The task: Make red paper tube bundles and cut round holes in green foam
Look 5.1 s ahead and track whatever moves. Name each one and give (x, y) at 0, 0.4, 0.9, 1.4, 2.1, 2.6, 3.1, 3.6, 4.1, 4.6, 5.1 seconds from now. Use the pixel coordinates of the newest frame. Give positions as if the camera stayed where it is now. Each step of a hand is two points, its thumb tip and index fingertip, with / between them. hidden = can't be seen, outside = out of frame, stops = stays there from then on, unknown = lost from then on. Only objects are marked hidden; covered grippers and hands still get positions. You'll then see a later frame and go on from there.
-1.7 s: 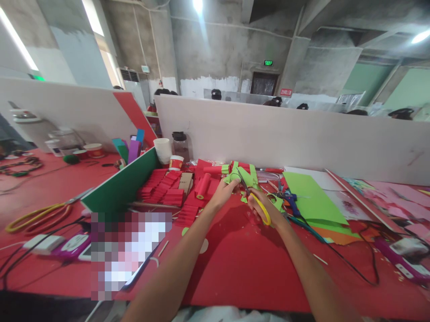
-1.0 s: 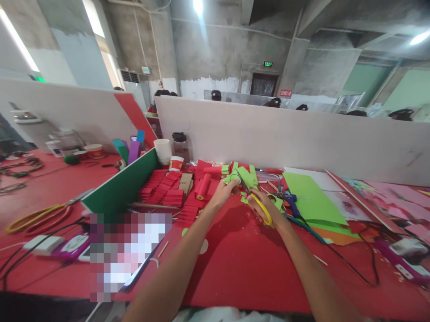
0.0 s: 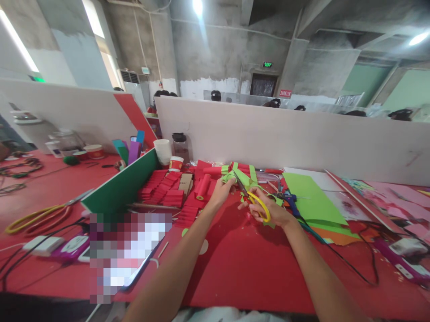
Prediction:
green foam sheet with round holes: (240, 178) (240, 177) (242, 180) (242, 181) (245, 176) (244, 175) (246, 177) (246, 177) (248, 180) (250, 183) (246, 190)
left hand: (236, 179)/(236, 185) (236, 180)/(236, 186) (238, 183)/(239, 187) (239, 188)/(238, 192) (238, 179)/(234, 180) (238, 177)/(234, 181) (237, 179)/(237, 183) (237, 180)/(235, 183) (239, 182)/(237, 185) stops
right hand: (250, 208)/(248, 195) (251, 205)/(246, 185) (255, 197)/(243, 192) (249, 205)/(243, 192) (249, 198)/(245, 184) (246, 198)/(242, 185) (245, 201)/(242, 186) (244, 201)/(243, 185) (248, 201)/(243, 187) stops

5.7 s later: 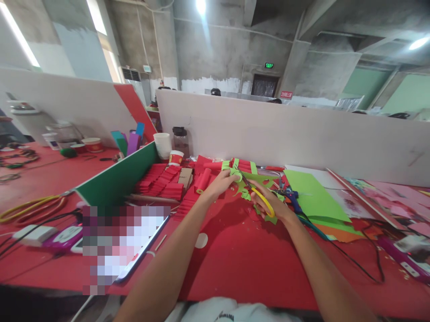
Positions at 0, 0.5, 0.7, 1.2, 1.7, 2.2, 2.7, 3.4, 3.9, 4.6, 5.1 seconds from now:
green foam sheet with round holes: (246, 183) (239, 176) (238, 176) (238, 176) (238, 176) (240, 180) (240, 181) (240, 181) (240, 182) (241, 183) (241, 185)

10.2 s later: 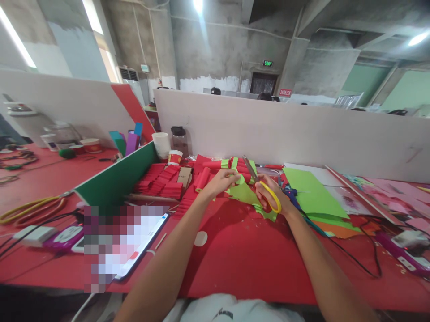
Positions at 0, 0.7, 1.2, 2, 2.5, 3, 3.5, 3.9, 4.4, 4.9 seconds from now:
yellow-handled scissors: (263, 186) (258, 217) (257, 217) (254, 222) stops
red paper tube with green band: (215, 165) (215, 165) (215, 165) (215, 165) (215, 165) (223, 161) (225, 162) (242, 178) (246, 189) (247, 190)
small white template disc: (239, 179) (241, 175) (242, 172) hidden hidden hidden hidden (221, 160) stops
small green foam circle: (241, 180) (226, 165) (242, 173) (246, 190) (247, 187) (254, 185) (254, 185) (265, 178) (257, 184) (256, 185)
left hand: (243, 177)/(239, 183) (231, 161)/(229, 162) (239, 176)/(241, 176) (252, 196)/(245, 192) (250, 189)/(244, 190) (226, 168)/(226, 158) (228, 164)/(229, 161) (251, 186)/(247, 174) (260, 200)/(254, 185) (258, 199)/(254, 187)
right hand: (255, 185)/(254, 181) (257, 228)/(251, 219) (260, 221)/(252, 214) (248, 189)/(248, 185) (249, 189)/(248, 189) (254, 188)/(253, 190) (255, 186)/(254, 188) (268, 176)/(267, 174) (261, 181)/(260, 183) (258, 184)/(259, 183)

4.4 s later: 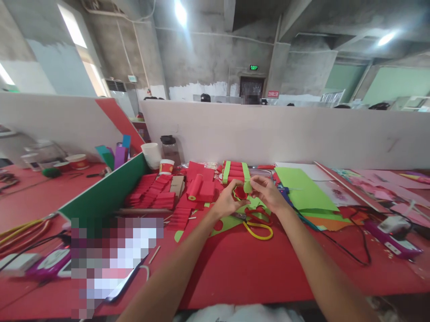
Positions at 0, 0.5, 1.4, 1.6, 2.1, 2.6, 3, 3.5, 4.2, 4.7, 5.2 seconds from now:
red paper tube with green band: (237, 192) (238, 193) (237, 192) (237, 193) (234, 190) (236, 190) (234, 190) (213, 179) (215, 200) hidden hidden
small green foam circle: (247, 187) (247, 188) (240, 191) (240, 190) (235, 185) (237, 185) (239, 187) (252, 178) hidden hidden hidden
left hand: (252, 202)/(246, 188) (250, 201)/(246, 190) (243, 199)/(244, 189) (244, 199)/(244, 189) (244, 193)/(241, 186) (239, 200)/(244, 183) (243, 197)/(244, 184) (215, 167)/(210, 164) (220, 210)/(222, 200) (212, 217)/(220, 203) (219, 214)/(226, 207)
right hand: (250, 183)/(251, 185) (248, 187)/(249, 185) (241, 189)/(246, 187) (240, 190)/(245, 187) (242, 189)/(242, 180) (237, 197)/(235, 181) (239, 192)/(238, 190) (252, 179)/(252, 177) (248, 200)/(246, 197) (241, 216)/(242, 215) (243, 221)/(243, 216)

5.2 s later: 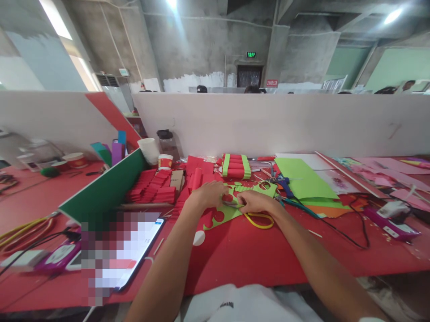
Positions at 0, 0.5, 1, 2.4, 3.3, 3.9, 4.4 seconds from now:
yellow-handled scissors: (249, 213) (262, 220) (264, 227) stops
green foam sheet with round holes: (231, 205) (235, 201) (235, 209) (240, 184) (250, 198) (248, 201) (239, 197)
red paper tube with green band: hidden hidden (189, 211) (217, 162) (205, 209) (212, 181) (216, 163)
left hand: (220, 206)/(226, 199) (219, 212)/(224, 203) (234, 207)/(236, 201) (236, 173)/(230, 174) (224, 212)/(229, 196) (213, 195)/(218, 191) (212, 161)/(220, 157)
right hand: (244, 212)/(244, 207) (257, 219)/(257, 213) (250, 212)/(253, 211) (244, 178)/(241, 178) (251, 190)/(250, 185) (249, 198)/(248, 194) (235, 202)/(232, 194)

